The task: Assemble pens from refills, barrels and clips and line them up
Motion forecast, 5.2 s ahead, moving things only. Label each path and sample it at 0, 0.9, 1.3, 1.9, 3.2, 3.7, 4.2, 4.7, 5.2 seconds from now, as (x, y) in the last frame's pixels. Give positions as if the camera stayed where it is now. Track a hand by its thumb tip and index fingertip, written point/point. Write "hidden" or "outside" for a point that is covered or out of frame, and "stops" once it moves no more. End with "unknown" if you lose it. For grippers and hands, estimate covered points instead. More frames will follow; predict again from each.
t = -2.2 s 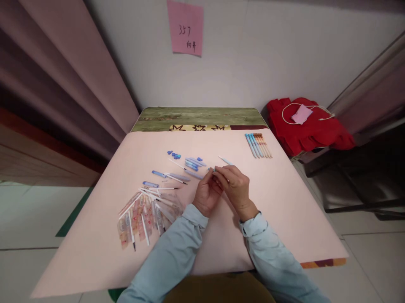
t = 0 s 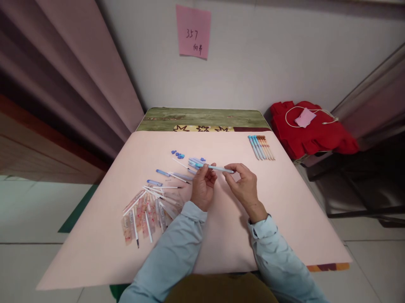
right hand: (227, 172)/(226, 170) (226, 171)/(226, 171) (224, 170)/(224, 178) (223, 174)/(226, 169) (225, 170)/(223, 178) (227, 170)/(224, 182) (224, 171)/(223, 183) (219, 174)/(220, 179) (221, 172)/(220, 185)

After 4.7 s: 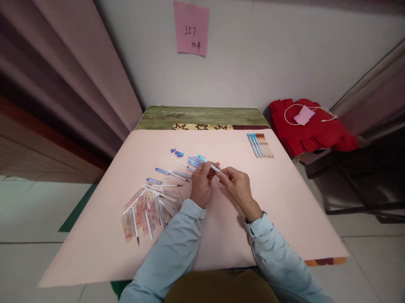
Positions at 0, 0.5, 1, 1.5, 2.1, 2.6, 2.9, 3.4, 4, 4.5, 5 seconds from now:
light blue pen barrel with refill: (216, 170) (216, 170) (219, 172) (225, 161) (223, 160) (217, 164) (214, 165) (214, 165) (213, 170) (219, 159) (253, 145)
light blue pen top with clip: (202, 159) (203, 159) (204, 160) (220, 148) (217, 147) (206, 155) (202, 156) (202, 157) (203, 159) (212, 146) (249, 135)
small light blue end cap: (180, 154) (180, 154) (180, 154) (180, 154) (191, 152) (200, 150) (196, 150) (194, 150) (198, 154) (209, 139) (248, 130)
left hand: (210, 163)/(211, 164) (212, 163)/(213, 166) (212, 163)/(211, 166) (208, 157)/(209, 155) (180, 156)/(184, 157) (200, 150)/(199, 150) (195, 150)/(196, 150) (195, 150)/(195, 151) (198, 152)/(196, 153) (201, 155)/(204, 156) (241, 196)/(243, 198)
right hand: (218, 172)/(219, 177) (220, 170)/(218, 183) (218, 173)/(219, 173) (227, 167)/(225, 167) (226, 165)/(224, 165) (223, 168)/(220, 166) (221, 169)/(219, 168) (219, 169)/(217, 169) (215, 174)/(217, 172) (222, 166)/(224, 166) (254, 149)/(255, 150)

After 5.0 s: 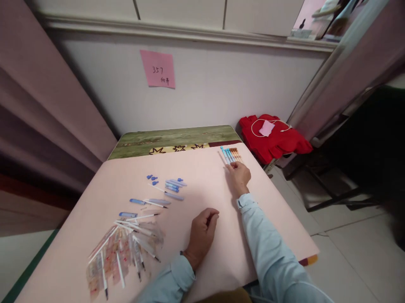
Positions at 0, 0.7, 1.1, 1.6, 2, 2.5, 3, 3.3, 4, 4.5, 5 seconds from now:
left hand: (218, 217)/(221, 218) (218, 216)/(221, 218) (218, 216)/(221, 218) (219, 218)/(221, 220) (219, 222)/(221, 222) (218, 223)/(222, 223) (219, 224)/(223, 224) (219, 224)/(223, 224) (219, 224)/(223, 226) (220, 224)/(223, 224) (192, 225)/(196, 229)
right hand: (229, 165)/(230, 166) (227, 165)/(229, 165) (230, 159)/(231, 163) (239, 176)/(238, 177) (228, 178)/(229, 173) (228, 178)/(230, 174) (228, 179)/(231, 175) (229, 179)/(232, 175) (229, 180)/(232, 175) (230, 178)/(231, 176) (191, 180)/(190, 183)

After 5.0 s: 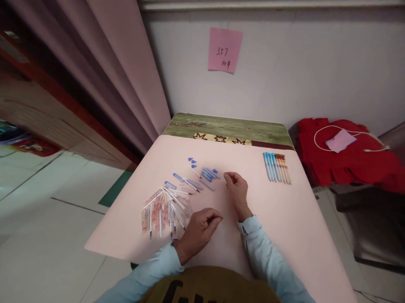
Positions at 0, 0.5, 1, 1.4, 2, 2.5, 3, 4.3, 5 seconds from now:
translucent lavender pen barrel: (208, 185) (208, 185) (208, 185) (208, 185) (207, 186) (220, 183) (228, 182) (221, 181) (218, 181)
left hand: (220, 219)/(223, 223) (169, 195)/(171, 195) (146, 193)/(145, 191) (156, 196)/(155, 196) (160, 192)/(160, 192) (180, 189)/(181, 191) (172, 184)/(174, 186) (178, 181)/(183, 178) (181, 181)/(182, 182)
right hand: (226, 175)/(224, 176) (224, 178)/(222, 177) (224, 179)/(222, 179) (224, 180)/(222, 180) (210, 188)/(211, 187) (221, 185)/(222, 182) (230, 181)/(229, 182) (220, 187)/(218, 179) (218, 188)/(218, 184)

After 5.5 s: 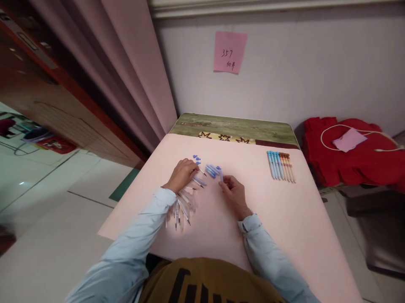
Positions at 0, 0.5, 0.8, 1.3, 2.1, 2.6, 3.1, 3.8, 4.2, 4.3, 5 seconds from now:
translucent lavender pen barrel: (221, 176) (217, 179) (216, 180) (216, 179) (225, 174) (241, 178) stops
white pen refill: (200, 170) (202, 170) (202, 169) (206, 172) (218, 169) (234, 173) stops
translucent lavender pen barrel: (200, 181) (200, 181) (200, 181) (200, 181) (200, 181) (200, 181) (200, 181) (199, 181) (215, 184) (215, 183) (210, 185)
left hand: (197, 172)/(199, 172) (202, 171)/(203, 173) (194, 172)/(202, 173) (198, 174)/(207, 176) (192, 177)/(197, 170) (171, 185)/(174, 182) (162, 187)/(165, 184) (165, 189)/(168, 186) (185, 196)/(188, 192) (187, 195)/(190, 193) (174, 178)/(175, 178)
right hand: (221, 183)/(221, 180) (221, 183)/(219, 181) (221, 184)/(219, 182) (222, 183)/(219, 181) (229, 179)/(228, 176) (243, 180)/(243, 178) (246, 178)/(244, 176) (206, 185)/(206, 187) (222, 191)/(223, 191) (222, 189)/(223, 190) (219, 189)/(218, 190)

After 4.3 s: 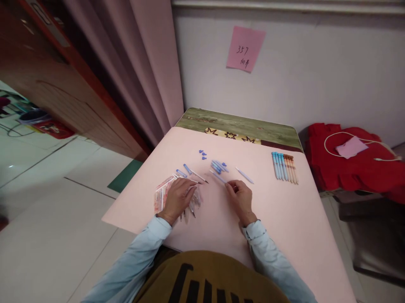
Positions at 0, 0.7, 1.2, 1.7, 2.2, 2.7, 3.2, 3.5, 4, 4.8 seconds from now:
left hand: (195, 187)/(197, 186) (181, 170)/(182, 170) (175, 173)/(175, 174) (188, 177)/(188, 179) (195, 180)/(194, 184) (201, 170)/(201, 171) (217, 164)/(218, 167) (217, 165)/(217, 168) (216, 167)/(218, 170) (210, 163)/(211, 165)

